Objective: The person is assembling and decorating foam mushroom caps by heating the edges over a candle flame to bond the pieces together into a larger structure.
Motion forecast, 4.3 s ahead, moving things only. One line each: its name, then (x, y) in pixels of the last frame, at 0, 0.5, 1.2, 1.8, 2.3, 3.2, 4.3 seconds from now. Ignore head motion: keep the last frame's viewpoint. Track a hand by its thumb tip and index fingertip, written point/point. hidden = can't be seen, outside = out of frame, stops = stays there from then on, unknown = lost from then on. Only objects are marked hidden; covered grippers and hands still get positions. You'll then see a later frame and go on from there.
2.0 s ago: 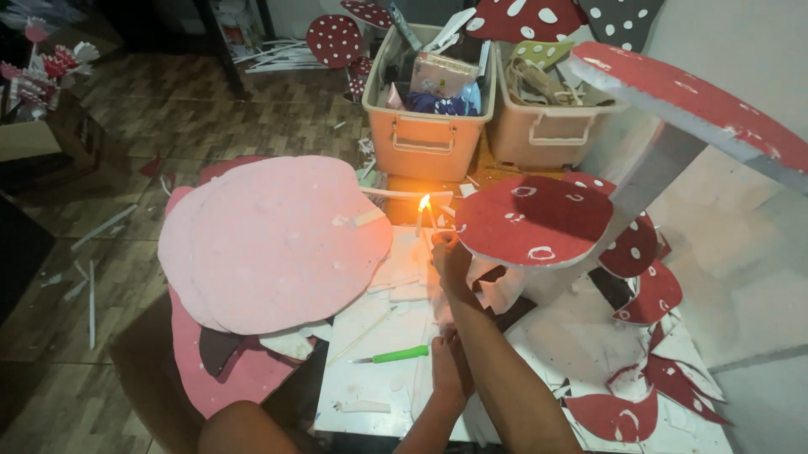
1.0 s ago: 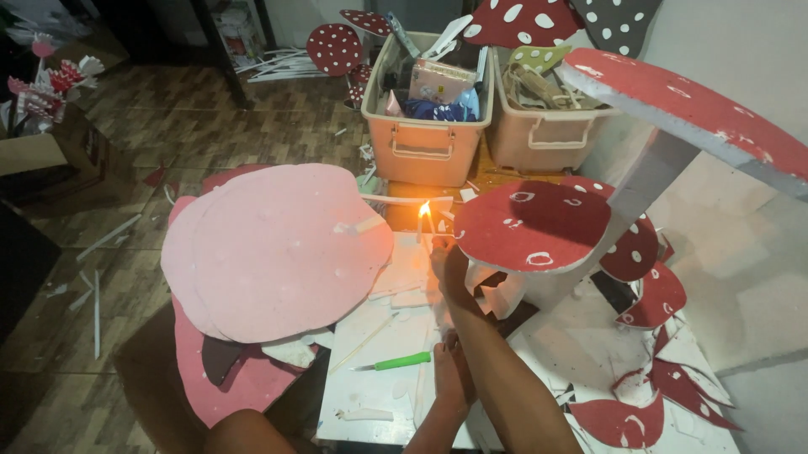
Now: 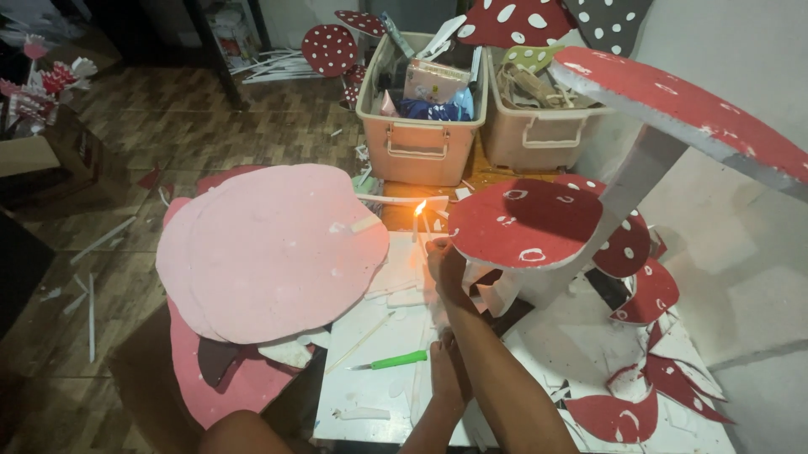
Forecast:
red and white foam mushroom structure on dark base: (614, 212) (616, 213) (617, 206) (603, 216) (590, 214) (600, 211) (615, 223)
thin white glue stick: (427, 230) (426, 229) (422, 239) (500, 385) (571, 397) (580, 404) (526, 310)
left hand: (474, 356)/(470, 337) (478, 357)/(471, 342) (452, 343)/(463, 341) (481, 358)/(480, 347) (478, 365)/(479, 336) (462, 342)/(479, 317) (468, 346)/(481, 326)
right hand: (429, 245)/(432, 246) (431, 243)/(430, 249) (429, 256)/(425, 262) (514, 411)/(503, 402) (584, 433)/(567, 422) (595, 433)/(583, 426) (534, 325)/(534, 331)

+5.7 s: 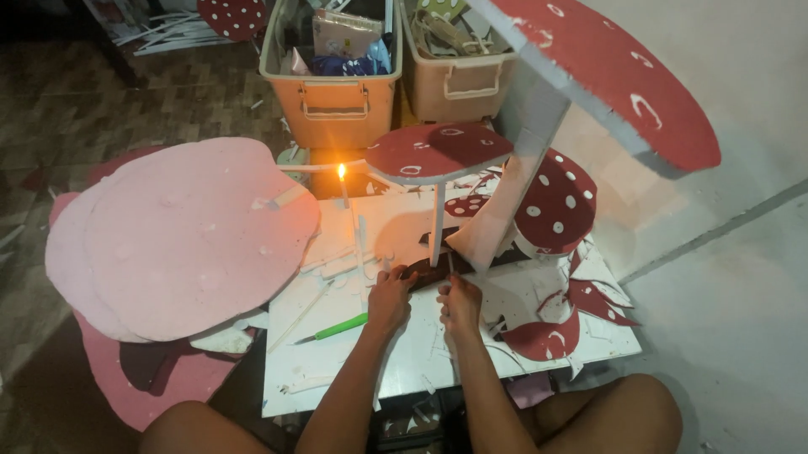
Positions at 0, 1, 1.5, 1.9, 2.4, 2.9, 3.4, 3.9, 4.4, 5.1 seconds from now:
red and white foam mushroom structure on dark base: (524, 161) (523, 162) (528, 155) (532, 145) (543, 149) stops
thin white glue stick: (451, 266) (459, 267) (438, 300) (358, 182) (356, 184) (356, 184) (354, 184) (354, 185) stops
left hand: (406, 298)/(415, 276) (405, 298)/(415, 276) (406, 292)/(418, 274) (401, 267)/(407, 271) (405, 293)/(405, 290) (405, 296)/(405, 288) (402, 298)/(403, 292) (400, 302)/(400, 295) (406, 280)/(406, 277) (399, 270)/(406, 268)
right hand: (456, 274)/(447, 283) (461, 274)/(454, 275) (445, 310)/(438, 308) (366, 201)/(368, 203) (366, 196)/(366, 203) (370, 197)/(364, 205) (360, 196)/(360, 202) (356, 197)/(364, 200) (363, 198)/(363, 205) (361, 206)/(361, 211)

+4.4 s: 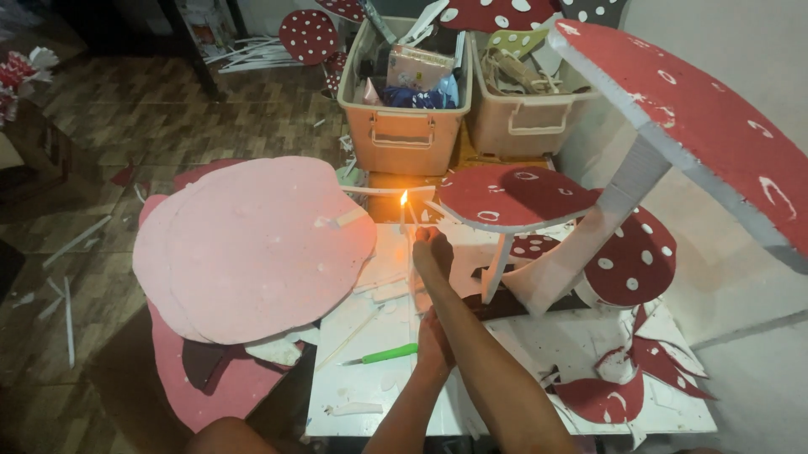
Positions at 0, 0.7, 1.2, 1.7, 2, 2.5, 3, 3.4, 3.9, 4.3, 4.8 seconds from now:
red and white foam mushroom structure on dark base: (616, 202) (620, 203) (591, 191) (560, 181) (571, 176) (544, 174) (517, 187) (525, 171) (544, 197) (531, 168) (543, 180)
thin white glue stick: (413, 217) (415, 224) (498, 386) (550, 389) (548, 381) (551, 378) (541, 374) stops
left hand: (458, 321)/(457, 317) (452, 309)/(458, 307) (468, 313)/(467, 303) (452, 298)/(457, 282) (486, 292)/(479, 279) (481, 250)/(470, 250) (481, 244)/(473, 240) (481, 243)/(472, 240) (486, 230)/(479, 230) (476, 225)/(467, 224) (487, 241)/(479, 238)
right hand: (422, 231)/(420, 237) (421, 241)/(420, 245) (512, 386)/(511, 377) (561, 423)/(556, 412) (556, 412)/(547, 404) stops

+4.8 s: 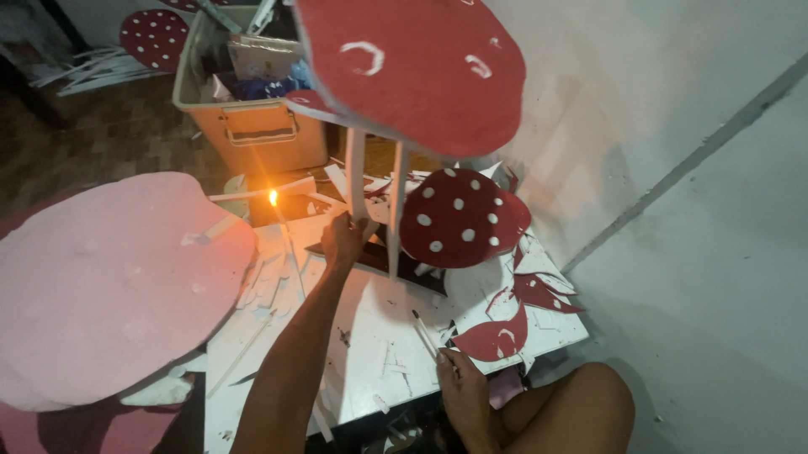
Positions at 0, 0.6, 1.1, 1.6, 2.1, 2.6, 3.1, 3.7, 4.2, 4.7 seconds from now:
red and white foam mushroom structure on dark base: (401, 151) (403, 154) (390, 162) (375, 170) (373, 176) (375, 178) (374, 178) (380, 181) (411, 179) (419, 167)
thin white glue stick: (427, 334) (432, 315) (425, 300) (413, 283) hidden hidden hidden hidden hidden (310, 290)
left hand: (363, 221)/(357, 219) (375, 258)/(361, 239) (400, 255)/(396, 271) (400, 252)/(395, 277) (401, 250)/(399, 275) (402, 252)/(397, 277) (401, 253)/(396, 278) (397, 262)/(399, 277) (392, 263)/(393, 274) (400, 264)/(392, 273)
right hand: (442, 360)/(440, 353) (441, 339)/(444, 328) (431, 317)/(432, 311) (416, 290)/(418, 287) (406, 292)/(414, 282) (403, 285)/(409, 288) (413, 275)/(413, 288) (409, 276)/(413, 287) (417, 319)/(422, 319) (322, 316)/(325, 320)

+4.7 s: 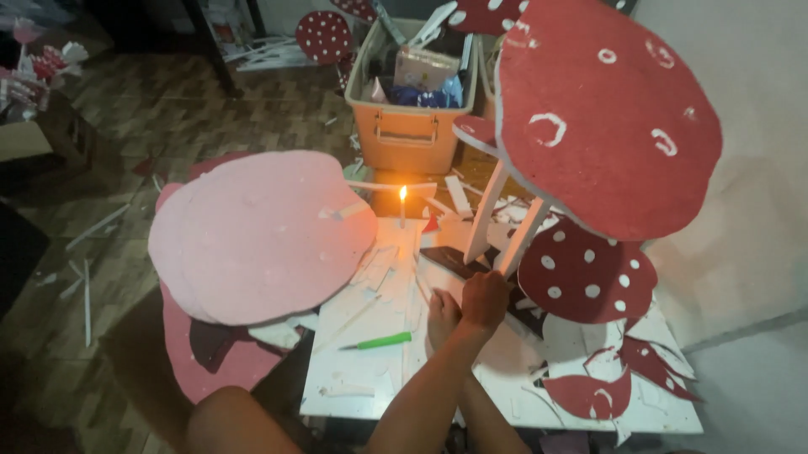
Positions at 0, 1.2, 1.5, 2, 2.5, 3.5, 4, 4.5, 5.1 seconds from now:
thin white glue stick: (423, 285) (410, 216) stops
right hand: (430, 312)/(428, 316) (414, 235)/(417, 235) (417, 235)/(414, 237) (415, 235)/(418, 234) (415, 232)/(416, 235) (417, 237)/(421, 235) stops

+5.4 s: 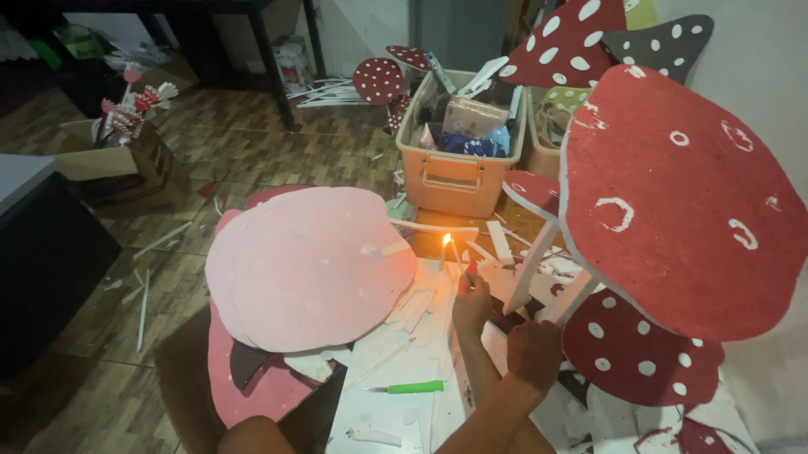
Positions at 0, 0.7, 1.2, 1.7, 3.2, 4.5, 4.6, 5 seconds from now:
red and white foam mushroom structure on dark base: (614, 262) (615, 259) (585, 260) (583, 258) (585, 260) (585, 255) (589, 250) (594, 248)
thin white glue stick: (457, 257) (463, 328) hidden hidden hidden hidden (588, 412) outside
left hand: (552, 339)/(547, 345) (559, 331)/(555, 339) (551, 336)/(551, 343) (565, 335)/(563, 350) (566, 331)/(565, 353) (562, 330)/(554, 349) (566, 332)/(549, 351) (573, 338)/(558, 345)
right hand: (464, 279)/(465, 277) (468, 343)/(466, 342) (583, 443)/(583, 438) (568, 396)/(563, 409) (582, 387)/(577, 407) (584, 410)/(585, 420) (604, 435)/(602, 445) outside

